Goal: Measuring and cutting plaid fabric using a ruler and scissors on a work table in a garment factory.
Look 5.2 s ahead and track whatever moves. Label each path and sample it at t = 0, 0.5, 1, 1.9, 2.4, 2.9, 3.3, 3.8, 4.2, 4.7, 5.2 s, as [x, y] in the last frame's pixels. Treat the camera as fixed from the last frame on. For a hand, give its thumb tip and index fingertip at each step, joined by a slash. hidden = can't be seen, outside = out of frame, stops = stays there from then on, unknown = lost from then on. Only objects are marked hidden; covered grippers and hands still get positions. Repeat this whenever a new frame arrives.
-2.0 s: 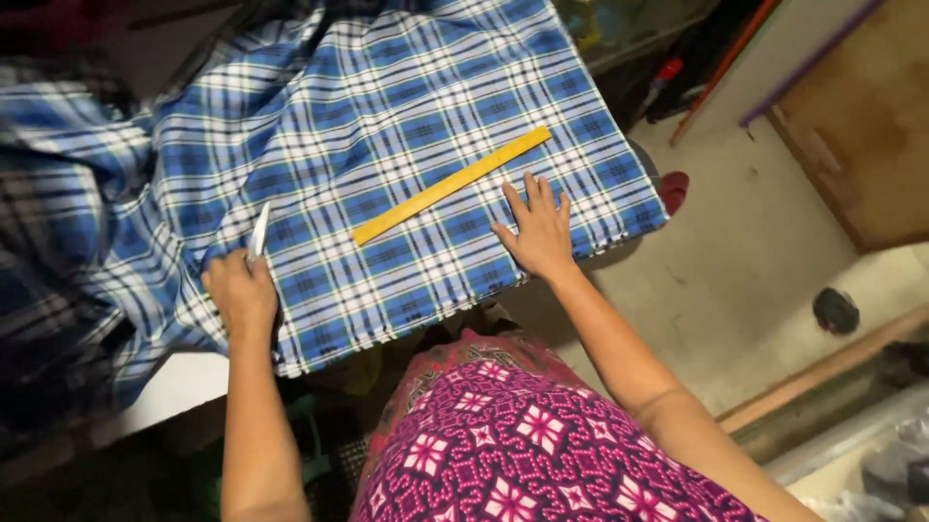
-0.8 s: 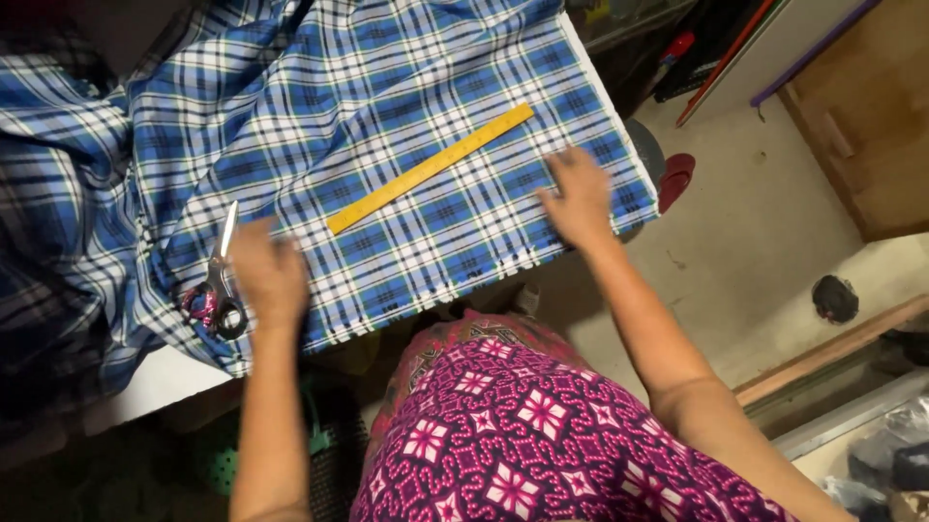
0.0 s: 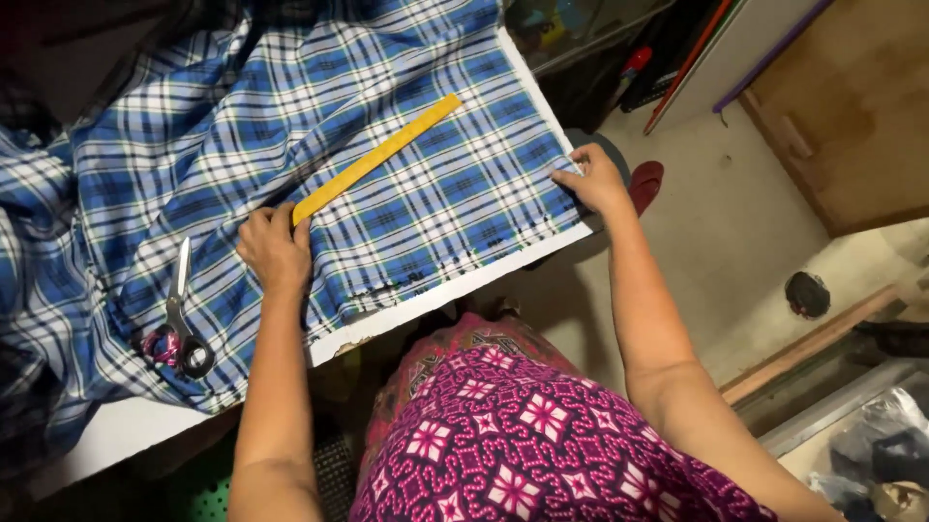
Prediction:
yellow ruler: [374, 158] [467, 217] [490, 226] [519, 225] [522, 225] [524, 221] [523, 225] [515, 220] [496, 207] [267, 223] [59, 203]
scissors with black and pink handles: [177, 313] [177, 313] [177, 313] [177, 313] [167, 320] [168, 322] [154, 312] [157, 342] stops
blue and white plaid fabric: [312, 181] [312, 201] [308, 215] [269, 201] stops
left hand: [305, 222]/[290, 209] [392, 279]/[381, 264] [411, 284]/[402, 268] [400, 289]/[383, 261] [175, 353]/[159, 344] [174, 368]/[148, 340] [167, 350]/[169, 340] [277, 345]/[267, 333] [283, 345]/[285, 336] [275, 315]/[275, 300] [140, 244]/[99, 219]
right hand: [555, 177]/[573, 161] [587, 188]/[589, 190] [597, 189]/[599, 184] [591, 175]/[601, 184] [592, 173]/[602, 185] [596, 171]/[602, 178] [602, 175]/[623, 158] [519, 234]/[501, 213] [501, 217]/[486, 198] [355, 237]/[330, 211] [368, 272]/[349, 251]

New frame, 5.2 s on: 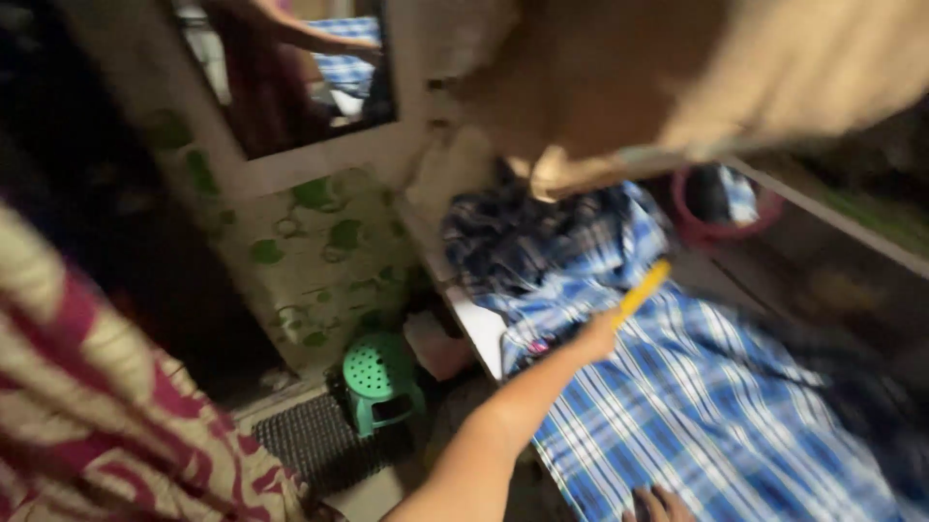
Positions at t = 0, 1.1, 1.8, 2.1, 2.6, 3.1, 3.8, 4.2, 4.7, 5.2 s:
yellow ruler: [637, 294] outside outside outside outside outside outside outside outside outside
scissors with black and pink handles: [546, 347] [546, 347] [570, 344] [570, 334] [571, 349] [599, 347] [573, 369] [570, 362] [572, 363] [557, 364]
left hand: [611, 330]/[623, 308] [615, 475]/[617, 472] [558, 365]/[567, 345] [563, 348]/[561, 331] [558, 357]/[557, 351] [583, 351]/[589, 344] [557, 369]/[558, 364] [554, 364]/[553, 358] [560, 366]/[561, 353] [632, 505]/[660, 495]
right hand: [621, 506]/[635, 483] outside/[704, 498] [664, 521]/[683, 501] [657, 517]/[676, 495] [655, 507]/[672, 497] outside outside outside outside outside

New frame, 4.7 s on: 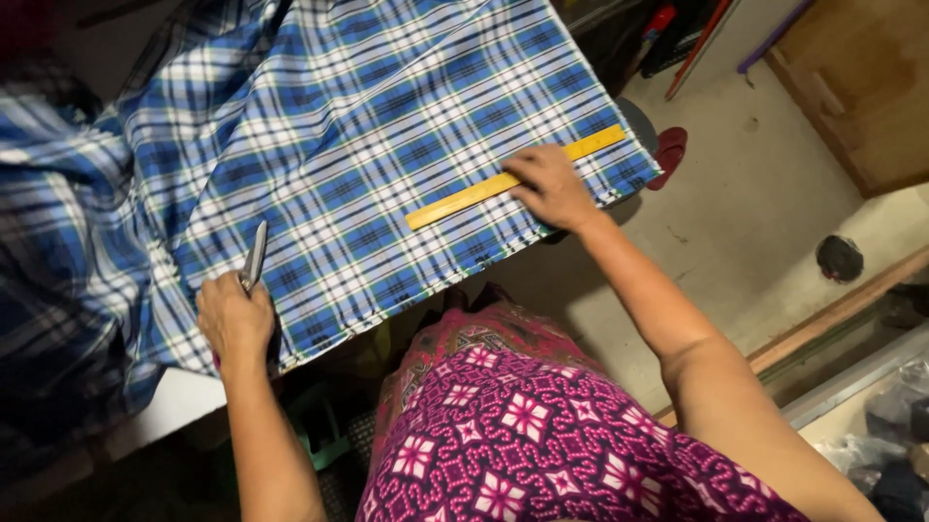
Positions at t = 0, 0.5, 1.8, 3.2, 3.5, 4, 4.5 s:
yellow ruler: [517, 177] [501, 181] [536, 195] [531, 202] [534, 204] [545, 207] [534, 210]
scissors with black and pink handles: [251, 273] [251, 297] [251, 297] [251, 297] [256, 290] stops
left hand: [256, 286]/[237, 282] [413, 239]/[404, 209] [423, 230]/[414, 227] [423, 252]/[408, 233] [248, 317]/[213, 313] [257, 313]/[247, 304] [266, 327]/[238, 303]
right hand: [502, 189]/[497, 165] [590, 153]/[580, 133] [645, 117]/[644, 108] [632, 156]/[639, 149] [617, 146]/[622, 129] [503, 229]/[489, 212] [497, 227]/[485, 212]

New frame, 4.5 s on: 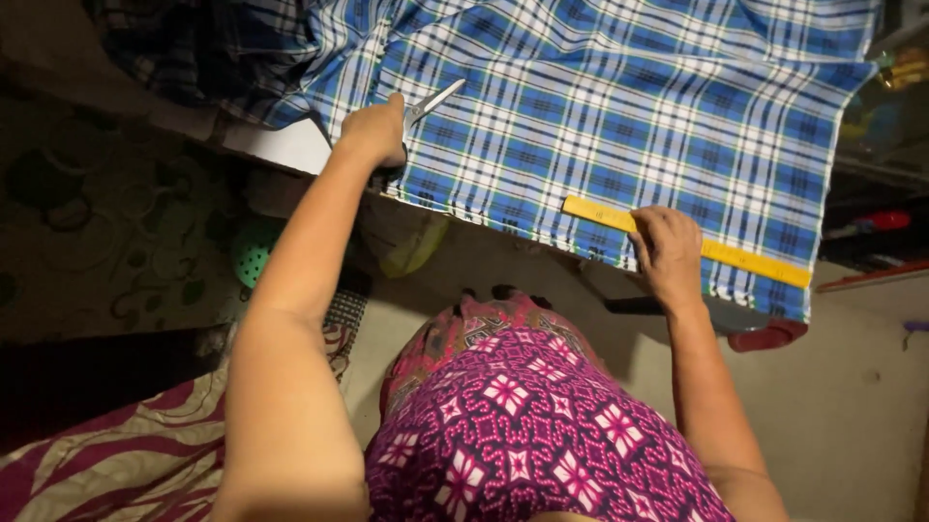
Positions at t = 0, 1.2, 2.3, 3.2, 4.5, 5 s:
yellow ruler: [684, 241] [705, 77] [685, 81] stops
scissors with black and pink handles: [414, 113] [382, 248] [376, 272] [348, 203] [371, 149] [367, 145]
blue and white plaid fabric: [566, 109] [566, 109] [554, 136] [541, 127] [542, 133] [547, 134]
left hand: [396, 150]/[394, 116] [409, 294]/[392, 265] [395, 325]/[392, 284] [371, 246]/[357, 211] [370, 183]/[362, 155] [360, 187]/[361, 150]
right hand: [628, 234]/[632, 213] [660, 71]/[652, 66] [459, 202]/[462, 194] [449, 202]/[445, 198] [591, 235]/[594, 227] [781, 312]/[778, 282]

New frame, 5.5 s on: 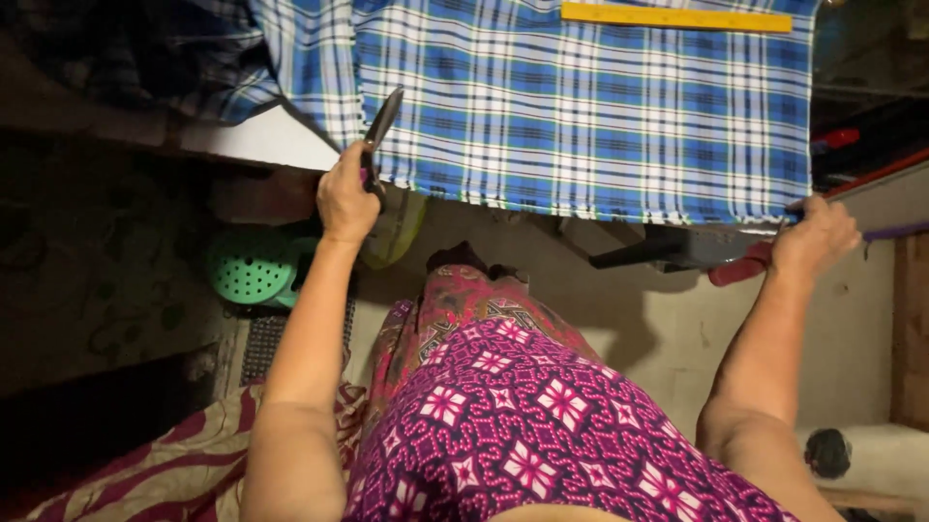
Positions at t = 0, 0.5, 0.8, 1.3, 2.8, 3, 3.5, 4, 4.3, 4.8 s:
scissors with black and pink handles: [373, 142] [366, 146] [369, 149] [374, 153] [337, 159] [394, 214] [425, 262] [450, 233] stops
left hand: [358, 187]/[366, 147] [366, 190]/[355, 158] [372, 196]/[360, 163] [377, 200]/[367, 167] [398, 175]/[363, 163] [426, 234]/[406, 201] [424, 323]/[426, 283] [468, 284]/[455, 251] [463, 284]/[452, 252] [455, 284]/[449, 255]
right hand: [804, 221]/[795, 203] [482, 245]/[476, 229] [469, 191]/[456, 200] [455, 180]/[449, 196] [462, 172]/[456, 188] [466, 180]/[463, 194] [467, 182]/[466, 198] [462, 195]/[469, 214] [461, 196]/[467, 214] [456, 193]/[459, 210]

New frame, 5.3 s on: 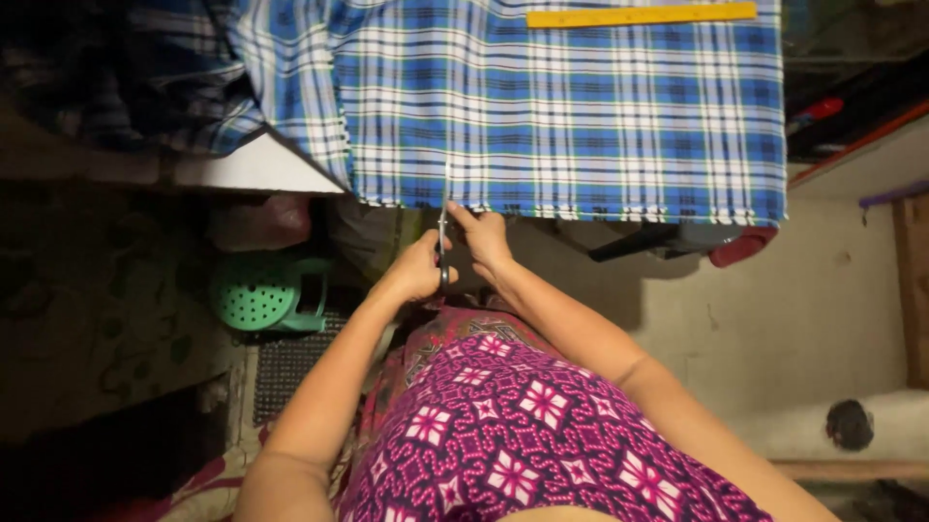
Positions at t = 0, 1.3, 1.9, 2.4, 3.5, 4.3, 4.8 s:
scissors with black and pink handles: [443, 223] [448, 201] [449, 186] [450, 172] [327, 108] outside [156, 1]
blue and white plaid fabric: [508, 99] [512, 102] [508, 98] [507, 97] [492, 92] [503, 29] outside
left hand: [460, 277]/[449, 249] [470, 245]/[450, 228] [481, 229]/[459, 220] [483, 228]/[458, 216] [319, 154]/[323, 125] [246, 5]/outside [190, 1]/outside
right hand: [450, 209]/[455, 222] [451, 215]/[458, 225] [454, 225]/[463, 238] [458, 222]/[462, 232] [526, 182]/[536, 178] outside [629, 25]/[625, 20]

